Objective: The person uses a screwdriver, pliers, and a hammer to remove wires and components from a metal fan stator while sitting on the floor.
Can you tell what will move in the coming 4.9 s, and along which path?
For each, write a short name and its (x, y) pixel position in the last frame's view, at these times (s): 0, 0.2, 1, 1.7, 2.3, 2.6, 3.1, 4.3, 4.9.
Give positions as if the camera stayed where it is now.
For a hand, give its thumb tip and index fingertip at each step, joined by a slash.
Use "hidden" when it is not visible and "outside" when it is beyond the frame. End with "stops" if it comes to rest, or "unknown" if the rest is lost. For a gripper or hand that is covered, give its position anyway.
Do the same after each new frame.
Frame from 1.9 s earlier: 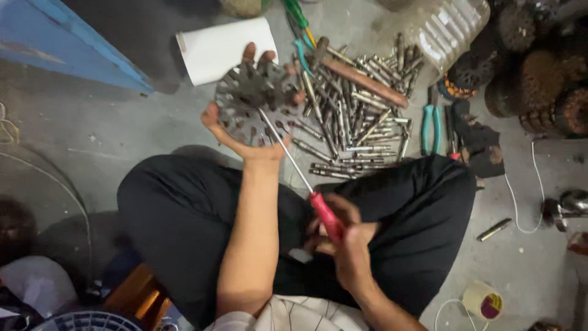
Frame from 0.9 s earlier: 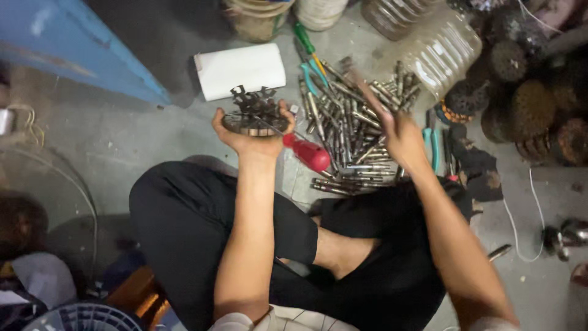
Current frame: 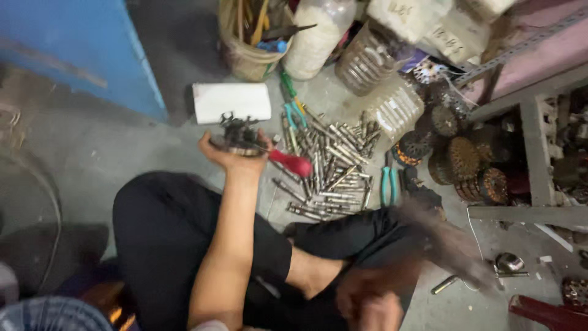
round metal fan stator: (239, 140) (239, 140) (241, 134) (243, 136) (241, 127) (241, 130) (241, 128) (278, 133) (312, 150)
red-handled screwdriver: (272, 154) (273, 171) (274, 161) (272, 179) (265, 147) (255, 153) (262, 153) (280, 170) (310, 175)
wooden-handled hammer: (427, 257) (324, 235) (340, 250) (319, 244) (333, 249) (314, 234) (373, 298) (337, 161) (337, 161)
left hand: (207, 131)/(239, 118) (207, 128)/(238, 116) (207, 124)/(239, 110) (212, 122)/(244, 114) (207, 118)/(241, 103) (208, 120)/(244, 107) (207, 117)/(241, 106) (238, 123)/(299, 88) (320, 158)/(312, 122)
right hand: (361, 284)/(356, 273) (337, 280)/(336, 272) (338, 285)/(336, 276) (331, 282)/(328, 274) (325, 278)/(322, 268) (319, 275)/(316, 266) (330, 279)/(325, 266) (308, 201)/(309, 195) (306, 196)/(311, 205)

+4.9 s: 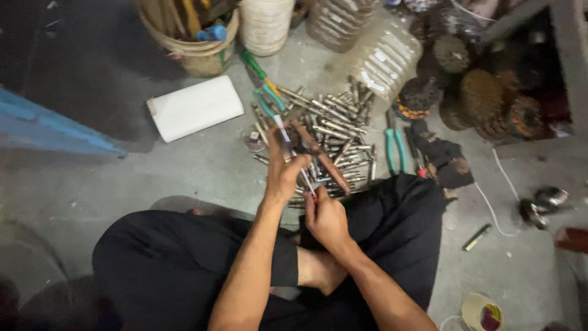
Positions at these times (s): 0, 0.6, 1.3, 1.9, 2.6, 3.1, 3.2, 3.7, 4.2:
round metal fan stator: (292, 152) (290, 149) (294, 165) (283, 160) (281, 154) (284, 155) (281, 160) (282, 163) (280, 166)
red-handled screwdriver: (303, 173) (317, 163) (310, 190) (298, 193) (299, 185) (301, 185) (298, 189) (294, 196) (298, 208)
left hand: (302, 158)/(284, 120) (277, 152)/(299, 129) (287, 162)/(299, 140) (282, 165)/(284, 129) (281, 162)/(277, 128) (281, 156)/(287, 123) (278, 157)/(280, 127) (281, 160)/(276, 132) (278, 155)/(276, 135)
right hand: (305, 196)/(312, 203) (339, 198)/(330, 159) (313, 228)/(319, 224) (294, 240)/(308, 236) (300, 230)/(304, 220) (291, 234)/(296, 229) (291, 232)/(298, 230) (298, 229)/(305, 228) (294, 238)/(304, 233)

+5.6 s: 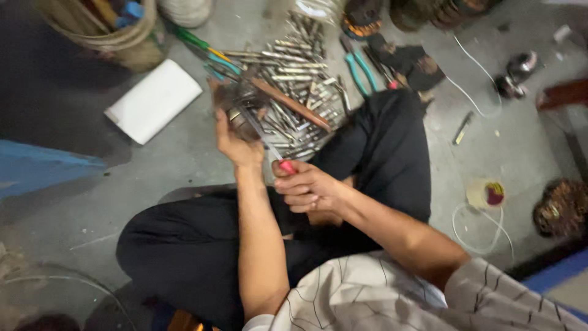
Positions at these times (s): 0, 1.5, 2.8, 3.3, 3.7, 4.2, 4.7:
round metal fan stator: (241, 110) (206, 123) (193, 126) (218, 119) (242, 101) (213, 62) (218, 26)
red-handled screwdriver: (270, 147) (256, 150) (245, 153) (252, 148) (256, 169) (247, 127) (233, 63)
left hand: (223, 111)/(217, 83) (199, 143)/(171, 99) (185, 138)/(156, 101) (202, 116)/(181, 93) (214, 84)/(220, 62) (191, 39)/(198, 19) (185, 16)/outside
right hand: (279, 184)/(291, 178) (270, 199)/(275, 193) (271, 195)/(271, 184) (278, 190)/(283, 171) (247, 148)/(240, 137) (223, 102)/(227, 96) (265, 109)/(267, 102)

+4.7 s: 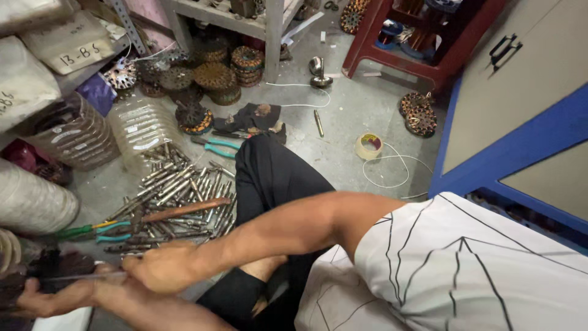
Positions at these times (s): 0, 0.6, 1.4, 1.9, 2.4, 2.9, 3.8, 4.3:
round metal fan stator: (57, 271) (63, 284) (74, 310) (138, 313) outside outside outside outside
red-handled screwdriver: (99, 275) (202, 282) (113, 208) (123, 262) (171, 241) (163, 237) stops
teal-handled pliers: (217, 145) (217, 145) (217, 145) (217, 145) (217, 145) (217, 145) (196, 194) outside
left hand: (16, 296)/(26, 267) outside outside/(12, 307) outside/(103, 301) outside outside outside outside
right hand: (129, 288)/(133, 279) (227, 265)/(225, 271) (128, 278)/(125, 246) (144, 285)/(140, 269) (186, 245)/(179, 234) (210, 163)/(214, 163) (208, 175)/(212, 175) (185, 294)/(173, 288)

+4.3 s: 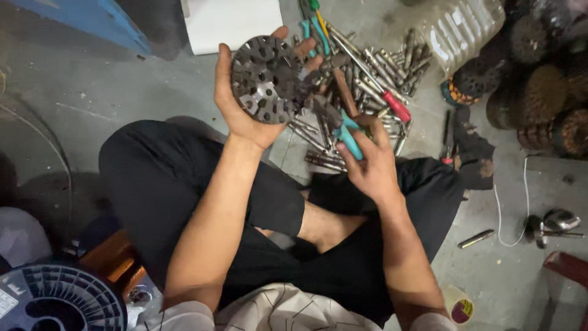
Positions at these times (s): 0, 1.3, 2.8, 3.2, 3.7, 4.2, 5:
round metal fan stator: (268, 80) (301, 95) (306, 93) (314, 99) (277, 80) (264, 93) (268, 90)
teal-handled pliers: (342, 129) (322, 136) (345, 139) (362, 117) (370, 122) (316, 142) (321, 144)
left hand: (220, 48)/(286, 32) (291, 70)/(301, 56) (253, 50)/(316, 43) (293, 63)/(336, 68) (262, 79)/(287, 42) (250, 60)/(246, 55) (262, 82)/(245, 65)
right hand: (341, 146)/(347, 130) (313, 156)/(314, 164) (337, 167)/(339, 158) (373, 148)/(371, 128) (366, 147)/(363, 140) (308, 172)/(306, 158) (309, 169)/(315, 163)

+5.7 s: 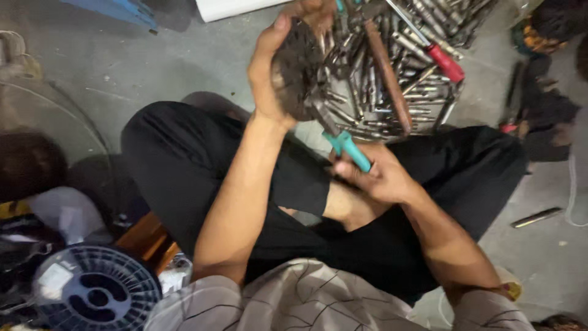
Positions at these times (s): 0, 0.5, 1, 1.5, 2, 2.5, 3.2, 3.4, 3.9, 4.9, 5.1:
round metal fan stator: (298, 69) (287, 81) (285, 70) (295, 70) (316, 65) (317, 75) (322, 91) (322, 94) (300, 86) (296, 81) (316, 96)
teal-handled pliers: (341, 139) (334, 128) (333, 128) (343, 132) (334, 155) (334, 158) (335, 166) (333, 166) (327, 133) (331, 142) (346, 155)
left hand: (278, 39)/(307, 8) (272, 53)/(271, 33) (277, 56)/(259, 37) (321, 86)/(284, 19) (325, 98)/(333, 26) (319, 105)/(349, 35) (320, 109)/(354, 61) (317, 107)/(353, 75) (291, 63)/(304, 41) (280, 60)/(307, 44) (307, 74)/(343, 60)
right hand: (337, 169)/(347, 169) (342, 142)/(355, 132) (336, 144)/(347, 138) (322, 164)/(336, 149) (325, 207)/(321, 177) (330, 214)/(321, 182) (330, 201)/(327, 191) (330, 185)/(326, 191) (323, 174)/(325, 148) (329, 165)/(332, 153) (346, 185)/(340, 170)

